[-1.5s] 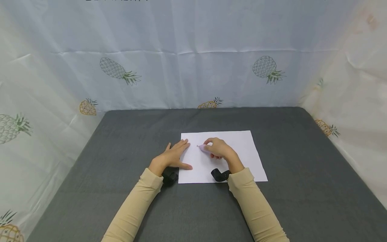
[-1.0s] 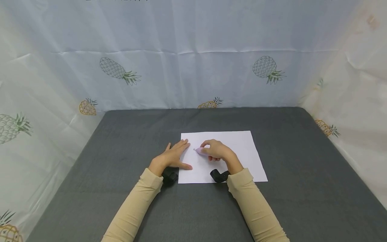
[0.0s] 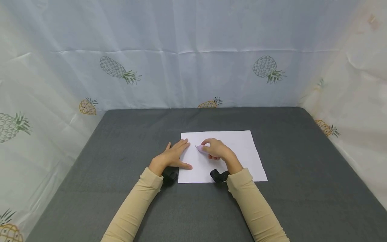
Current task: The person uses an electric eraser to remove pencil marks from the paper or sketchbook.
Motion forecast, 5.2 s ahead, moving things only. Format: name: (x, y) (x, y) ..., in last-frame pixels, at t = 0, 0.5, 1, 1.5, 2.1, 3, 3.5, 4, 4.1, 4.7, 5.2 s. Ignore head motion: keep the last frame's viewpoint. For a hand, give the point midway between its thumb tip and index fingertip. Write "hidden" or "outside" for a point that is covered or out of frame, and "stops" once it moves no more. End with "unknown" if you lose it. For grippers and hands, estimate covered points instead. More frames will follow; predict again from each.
light purple electric eraser: (205, 151) (200, 154) (201, 153) (203, 151) (211, 148) (212, 148) (214, 149) (219, 149) stops
right hand: (201, 149) (195, 153) (196, 151) (199, 149) (207, 146) (209, 146) (212, 148) (217, 148) stops

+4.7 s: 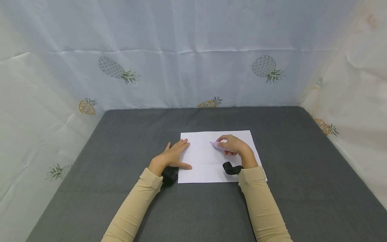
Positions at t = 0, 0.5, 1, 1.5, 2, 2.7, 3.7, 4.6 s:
light purple electric eraser: (220, 147) (221, 149) (223, 148) (224, 143) (234, 146) (249, 145) (250, 149) (248, 151)
left hand: (190, 157) (189, 156) (189, 156) (188, 156) (178, 153) unknown
right hand: (217, 146) (219, 147) (221, 147) (222, 141) (230, 143) (246, 144) (250, 148) (250, 150)

